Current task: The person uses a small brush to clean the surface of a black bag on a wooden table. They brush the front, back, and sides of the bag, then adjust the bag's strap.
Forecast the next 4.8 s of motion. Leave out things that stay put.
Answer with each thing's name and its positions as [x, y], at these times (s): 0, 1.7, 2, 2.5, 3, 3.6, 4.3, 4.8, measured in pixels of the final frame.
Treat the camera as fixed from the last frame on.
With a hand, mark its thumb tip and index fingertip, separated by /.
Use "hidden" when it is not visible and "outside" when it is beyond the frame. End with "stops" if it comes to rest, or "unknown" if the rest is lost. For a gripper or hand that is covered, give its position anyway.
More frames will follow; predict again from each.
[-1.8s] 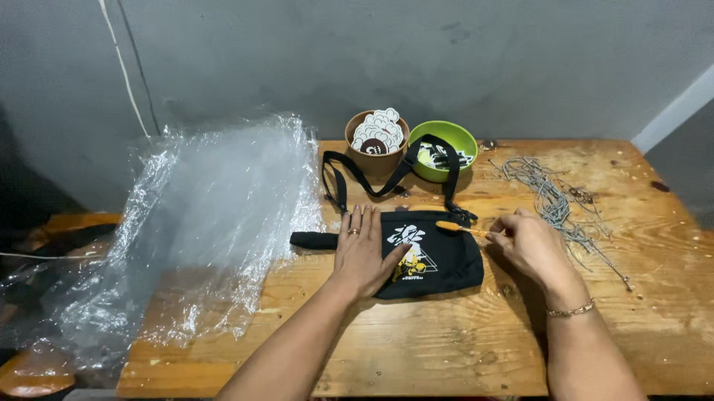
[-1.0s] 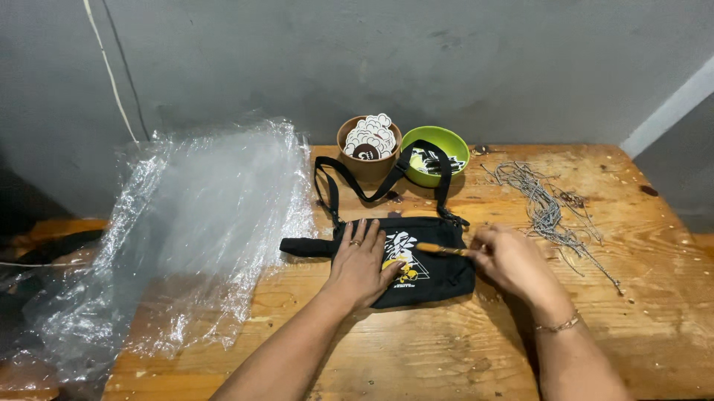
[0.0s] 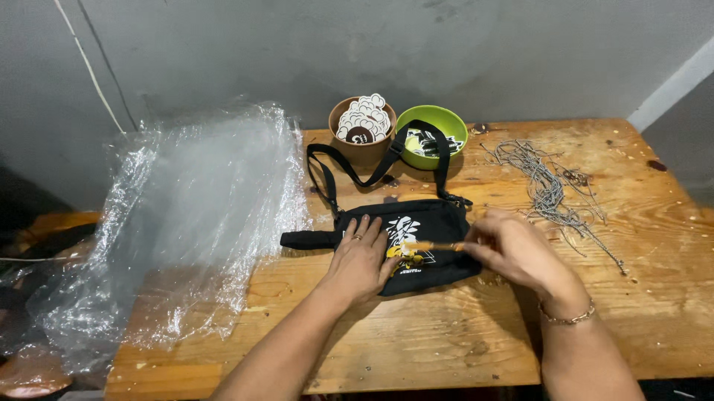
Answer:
orange toothbrush: [448, 246] [421, 223] [412, 237] [403, 232] [390, 232] [417, 248] [479, 203] [440, 215]
left hand: [399, 261]/[385, 233] [436, 384]/[430, 380] [413, 242]/[401, 223] [420, 275]/[380, 221] [416, 279]/[376, 218] [416, 281]/[377, 219] [391, 232]/[370, 213] [374, 221]/[368, 214]
right hand: [465, 248]/[469, 245] [463, 241]/[465, 236] [455, 251]/[458, 247] [445, 246]/[447, 242] [430, 241]/[432, 236] [461, 253]/[464, 245] [507, 211]/[511, 217] [464, 217]/[469, 205]

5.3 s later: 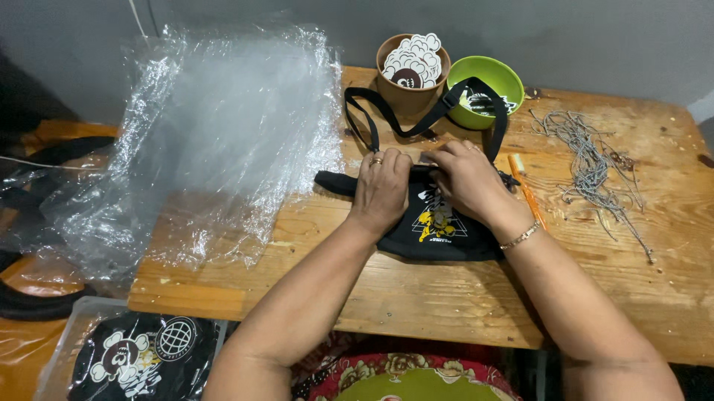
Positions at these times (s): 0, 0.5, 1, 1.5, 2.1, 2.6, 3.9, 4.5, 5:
black shoulder bag: [435, 213] [437, 218] [429, 215] [428, 214] [428, 214] [426, 214] [428, 208] [418, 210] [430, 172]
left hand: [405, 175]/[407, 167] [425, 172]/[410, 170] [411, 174]/[406, 156] [395, 174]/[398, 168] [397, 179]/[400, 164] [399, 173]/[400, 161] [461, 219]/[438, 176] [485, 189]/[462, 174] [387, 146]/[401, 143]
right hand: [434, 177]/[429, 160] [430, 178]/[427, 167] [426, 170]/[442, 138] [423, 226]/[447, 185] [443, 213]/[446, 186] [479, 190]/[497, 166] [495, 171]/[510, 160] [501, 183]/[480, 165] [518, 151]/[482, 155]

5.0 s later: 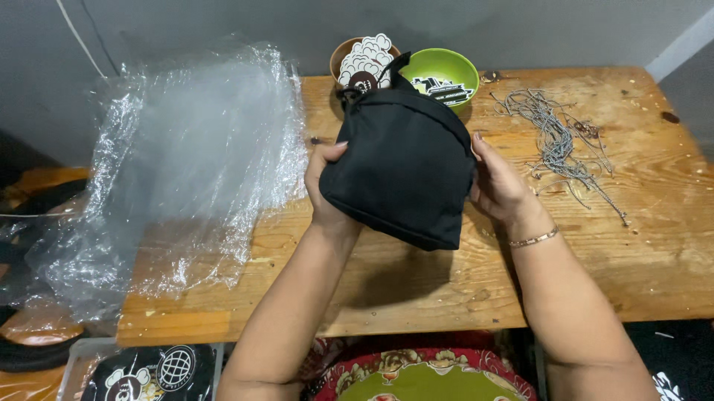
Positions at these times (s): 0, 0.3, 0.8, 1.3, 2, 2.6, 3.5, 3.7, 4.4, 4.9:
black shoulder bag: [399, 167] [404, 179] [396, 191] [390, 205] [388, 219] [393, 222] [390, 219] [389, 219] [394, 213] [393, 213]
orange toothbrush: [483, 149] [483, 149] [483, 149] [483, 149] [483, 149] [483, 149] [501, 169] [509, 134] [441, 182] [461, 186]
left hand: [344, 150]/[358, 145] [352, 141]/[354, 135] [368, 162]/[337, 145] [354, 181]/[312, 155] [419, 214]/[394, 174] [422, 208]/[402, 190] [425, 204]/[402, 182] [440, 229]/[419, 203] [441, 227]/[387, 169] [441, 224]/[383, 172]
right hand: [476, 135]/[444, 143] [481, 137]/[471, 145] [479, 137]/[484, 142] [466, 161]/[466, 165] [434, 157]/[445, 178] [445, 168]/[444, 161] [500, 166]/[510, 176] [511, 139]/[516, 144] [445, 183]/[450, 180] [466, 186]/[471, 185]

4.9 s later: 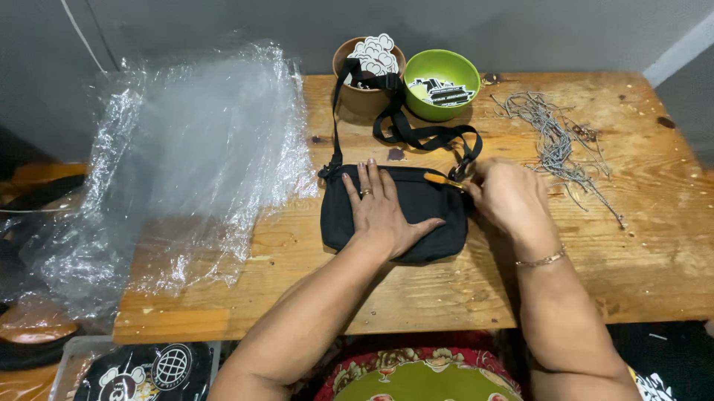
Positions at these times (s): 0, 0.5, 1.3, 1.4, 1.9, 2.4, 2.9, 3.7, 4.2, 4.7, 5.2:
black shoulder bag: [394, 213] [397, 212] [398, 210] [400, 208] [400, 208] [401, 206] stops
orange toothbrush: [462, 186] [453, 181] [424, 186] [400, 194] [411, 186] [422, 181] [466, 186] [440, 188] [467, 187] [470, 183] [441, 189]
left hand: [441, 224]/[384, 171] [429, 219]/[380, 174] [423, 216]/[373, 157] [405, 210]/[371, 155] [422, 212]/[370, 155] [382, 163]/[378, 166] [389, 162]/[379, 163] [401, 171]/[379, 161] stops
right hand: [467, 187]/[471, 186] [450, 178]/[462, 172] [433, 204]/[431, 190] [413, 207]/[411, 195] [428, 201]/[424, 189] [429, 197]/[432, 188] [478, 194]/[473, 186] [450, 199]/[447, 192] [476, 196]/[473, 181] [481, 191]/[475, 181] [449, 197]/[443, 187]

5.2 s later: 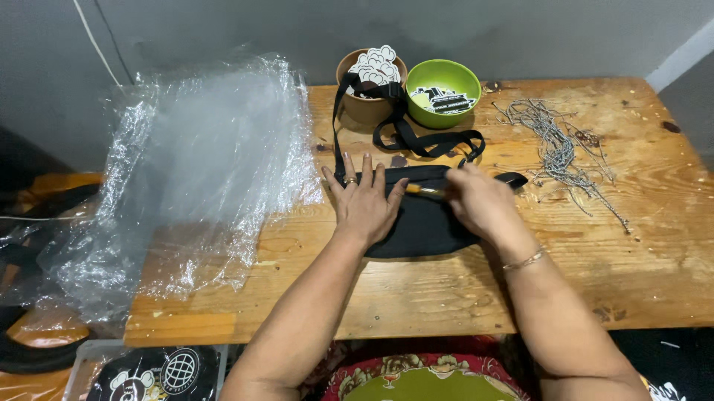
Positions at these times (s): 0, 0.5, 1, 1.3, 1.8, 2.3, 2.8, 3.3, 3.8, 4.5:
orange toothbrush: [443, 194] [416, 219] [418, 229] [495, 218] [464, 227] [411, 222] [416, 210] [509, 161] [434, 189] [486, 176]
left hand: [407, 178]/[380, 165] [408, 177]/[381, 164] [410, 178]/[382, 164] [407, 181]/[384, 162] [408, 179]/[382, 164] [406, 177]/[382, 165] [408, 177]/[381, 165] [398, 191]/[380, 171] [397, 198]/[379, 178] [400, 199]/[382, 187]
right hand: [452, 203]/[446, 192] [428, 224]/[423, 210] [431, 231]/[432, 222] [505, 220]/[505, 218] [476, 232]/[476, 227] [417, 228]/[413, 213] [427, 216]/[422, 204] [519, 171]/[521, 170] [448, 197]/[446, 189] [491, 183]/[491, 175]

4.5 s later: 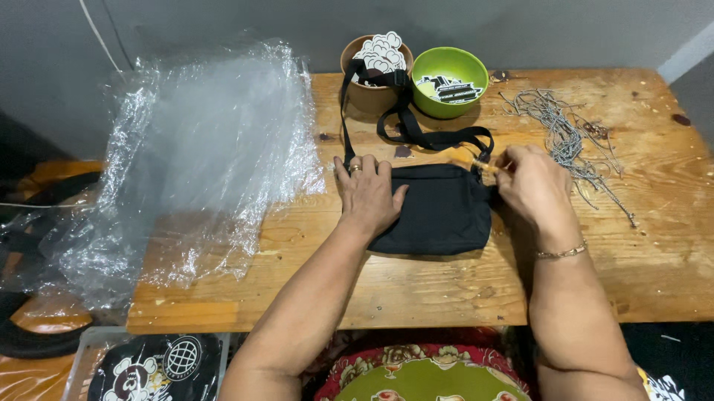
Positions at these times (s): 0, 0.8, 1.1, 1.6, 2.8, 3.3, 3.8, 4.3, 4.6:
orange toothbrush: [491, 168] [449, 181] [478, 177] [453, 178] [468, 185] [454, 197] [420, 207] [425, 220] [489, 176]
left hand: [404, 191]/[385, 179] [406, 191]/[386, 181] [406, 192]/[385, 180] [406, 191]/[383, 158] [383, 180]/[380, 164] [381, 177]/[378, 167] [381, 172]/[379, 163] [380, 171]/[377, 166] [376, 168]/[374, 163]
right hand: [496, 175]/[496, 167] [460, 194]/[458, 178] [489, 184]/[486, 177] [470, 189]/[464, 184] [483, 193]/[476, 181] [474, 202]/[466, 192] [432, 212]/[425, 205] [448, 216]/[441, 211] [501, 186]/[499, 176]

